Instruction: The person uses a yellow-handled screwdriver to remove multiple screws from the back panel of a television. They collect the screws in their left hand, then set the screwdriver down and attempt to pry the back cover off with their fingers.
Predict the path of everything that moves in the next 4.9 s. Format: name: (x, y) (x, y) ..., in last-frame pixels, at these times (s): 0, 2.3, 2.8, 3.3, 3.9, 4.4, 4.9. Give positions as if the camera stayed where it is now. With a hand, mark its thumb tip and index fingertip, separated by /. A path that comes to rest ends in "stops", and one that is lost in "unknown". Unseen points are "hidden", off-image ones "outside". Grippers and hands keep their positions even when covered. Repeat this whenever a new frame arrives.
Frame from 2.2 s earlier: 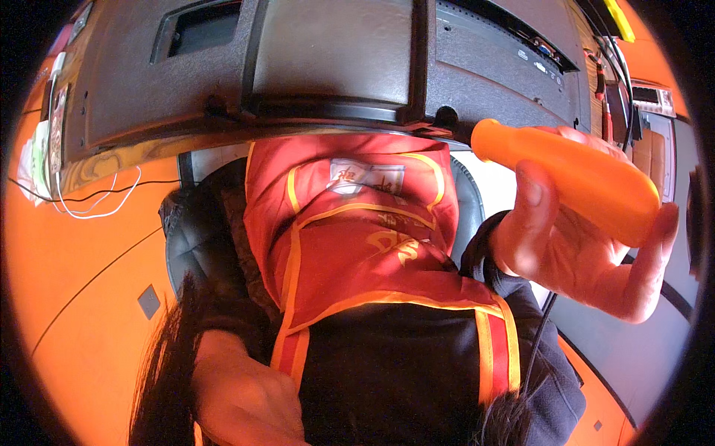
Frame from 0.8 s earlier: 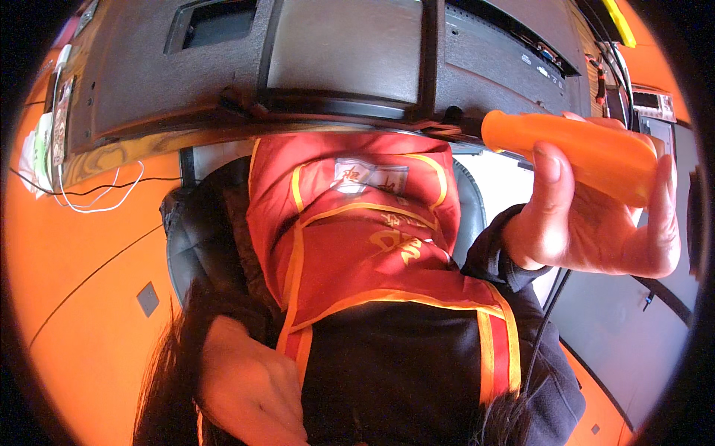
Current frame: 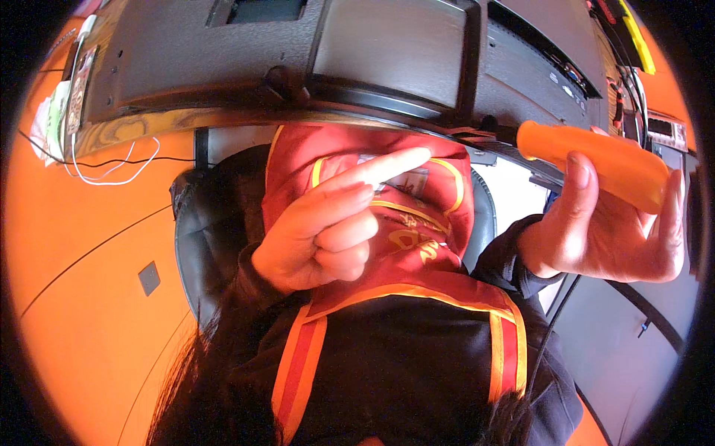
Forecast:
yellow-handled screwdriver: (570, 154) (514, 231) (541, 140) (533, 158) (566, 152) (570, 164) (570, 171)
right hand: (593, 140)/(683, 176) (502, 267)/(506, 264) (502, 168)/(532, 122) (492, 159)/(564, 121) (526, 161)/(628, 147) (578, 197)/(653, 188) (545, 190)/(662, 218)

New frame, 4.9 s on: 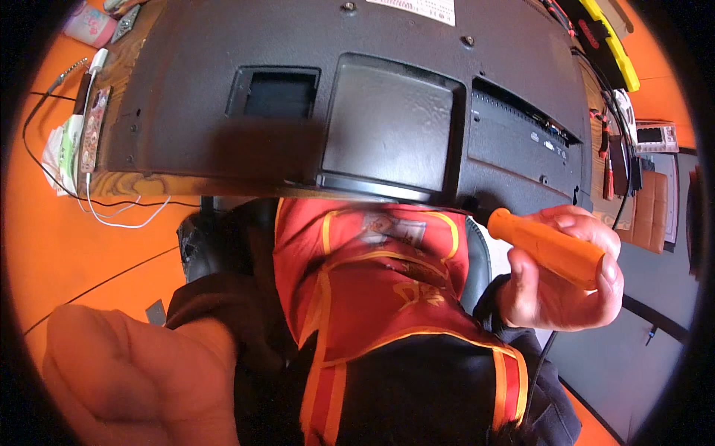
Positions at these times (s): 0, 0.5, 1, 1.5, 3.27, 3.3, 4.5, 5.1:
yellow-handled screwdriver: (527, 237) (530, 216) (527, 234) (533, 218) (526, 230) (526, 230) (524, 229) (539, 236)
handful of small black screws: hidden hidden (388, 267) (389, 259) (376, 242) (376, 242) (385, 245) (370, 226)
right hand: (509, 252)/(614, 269) (550, 249)/(638, 225) (540, 268)/(638, 231) (562, 248)/(659, 214) (520, 251)/(646, 208) (524, 251)/(649, 208) (523, 231)/(631, 199) (548, 260)/(660, 257)

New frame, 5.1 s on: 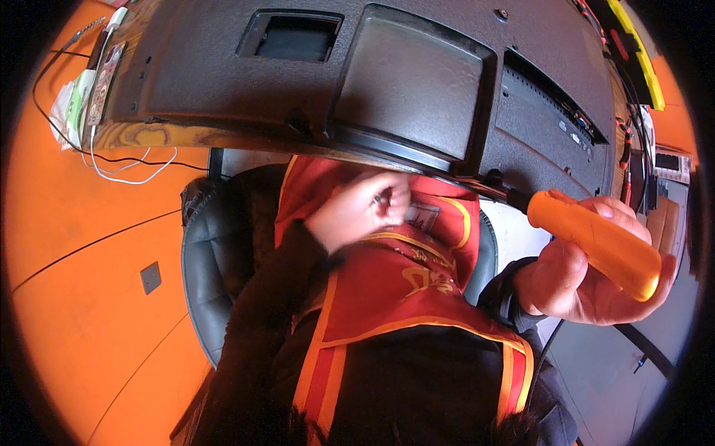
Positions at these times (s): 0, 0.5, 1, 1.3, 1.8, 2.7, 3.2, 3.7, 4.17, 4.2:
yellow-handled screwdriver: (566, 224) (563, 216) (560, 209) (563, 209) (566, 202) (564, 215) (562, 219) (552, 223) (564, 206) (564, 206)
handful of small black screws: (380, 201) (374, 194) (369, 189) (367, 186) (369, 187) (355, 191) (353, 200) (377, 214) (424, 238) (424, 237)
left hand: (394, 177)/(384, 193) (378, 166)/(365, 179) (378, 164)/(368, 178) (378, 165)/(371, 179) (382, 174)/(374, 180) (358, 163)/(353, 185) (354, 159)/(350, 182) (385, 175)/(373, 201) (442, 232)/(449, 249) (441, 229)/(453, 242)
right hand: (574, 251)/(682, 268) (570, 231)/(674, 247) (571, 201)/(671, 212) (570, 222)/(670, 199) (583, 214)/(682, 189) (562, 218)/(678, 244) (554, 212)/(668, 238) (567, 265)/(665, 273) (621, 276)/(674, 215) (619, 272)/(675, 214)

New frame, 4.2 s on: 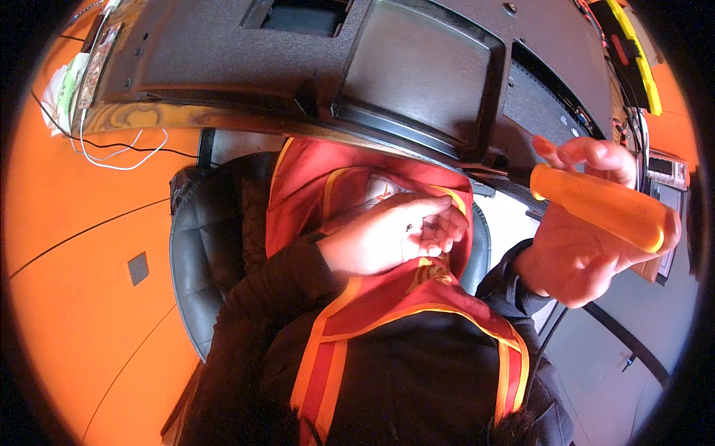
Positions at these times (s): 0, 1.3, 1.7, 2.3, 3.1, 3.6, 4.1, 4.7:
yellow-handled screwdriver: (573, 195) (566, 209) (590, 228) (636, 289) (617, 294) (615, 287) (615, 280) (630, 255)
handful of small black screws: (423, 226) hidden hidden hidden (391, 196) (395, 210) hidden hidden
left hand: (441, 218)/(452, 232) (442, 191)/(475, 190) (439, 182)/(470, 181) (437, 197)/(448, 219) (396, 172)/(407, 188) (402, 181)/(415, 200) (417, 232)/(425, 227) (431, 221)/(435, 226)
right hand: (626, 260)/(676, 208) (595, 228)/(676, 220) (609, 265)/(676, 277) (647, 332)/(663, 322) (622, 296)/(633, 327) (621, 296)/(629, 325) (626, 294)/(632, 322) (644, 261)/(657, 296)

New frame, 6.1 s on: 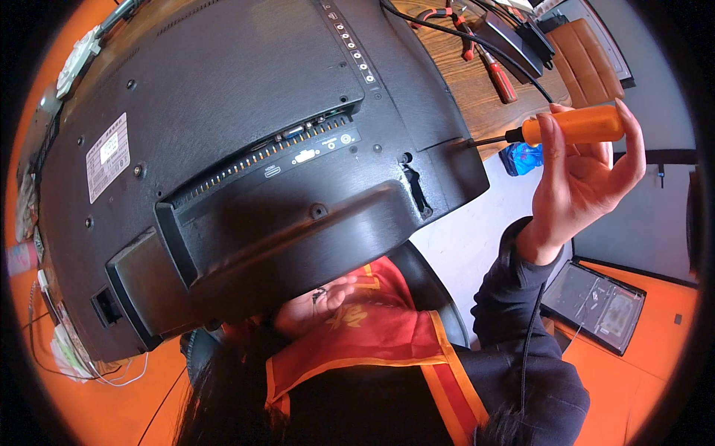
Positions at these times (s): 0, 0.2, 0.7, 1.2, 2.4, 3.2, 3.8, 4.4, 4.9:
yellow-handled screwdriver: (542, 130) (544, 113) (545, 133) (550, 134) (547, 112) (546, 115) (546, 126) stops
left hand: (315, 265)/(339, 277) (316, 264)/(337, 274) (318, 267)/(338, 268) (312, 260)/(341, 263) (318, 248)/(352, 250) (324, 262)/(340, 266) (324, 265)/(337, 263) (316, 260)/(338, 256) (316, 259)/(335, 255)
right hand: (541, 116)/(616, 105) (555, 99)/(570, 67) (563, 118)/(627, 116) (587, 125)/(626, 107) (587, 107)/(615, 85) (574, 98)/(613, 75) (566, 120)/(629, 111) (576, 120)/(631, 110) (591, 125)/(633, 105)

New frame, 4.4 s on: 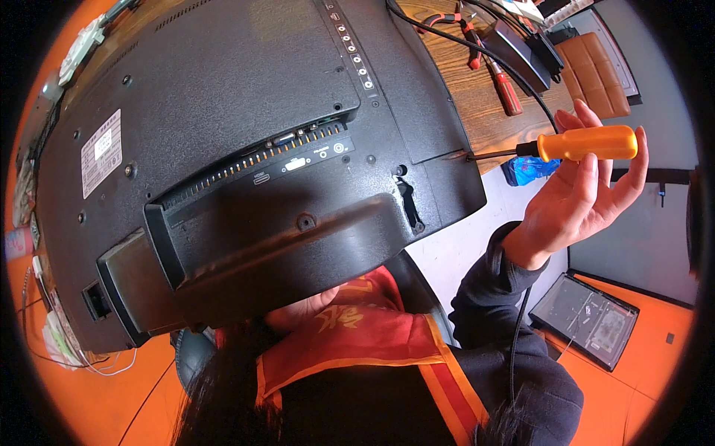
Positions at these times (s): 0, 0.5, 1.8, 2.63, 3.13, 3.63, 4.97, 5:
yellow-handled screwdriver: (553, 147) (550, 144) (553, 147) (486, 166) (474, 156) (473, 155) (468, 176) (467, 177)
left hand: (308, 262)/(330, 260) (308, 261)/(328, 258) (324, 266)/(338, 265) (322, 261)/(342, 258) (328, 263)/(346, 261) (330, 260)/(353, 259) (324, 262)/(346, 258) (324, 262)/(346, 258)
right hand: (582, 140)/(640, 133) (597, 147)/(642, 128) (581, 144)/(642, 150) (484, 180)/(486, 154) (487, 168)/(488, 157) (489, 164)/(485, 148) (488, 166)/(476, 150) (489, 166)/(477, 151)

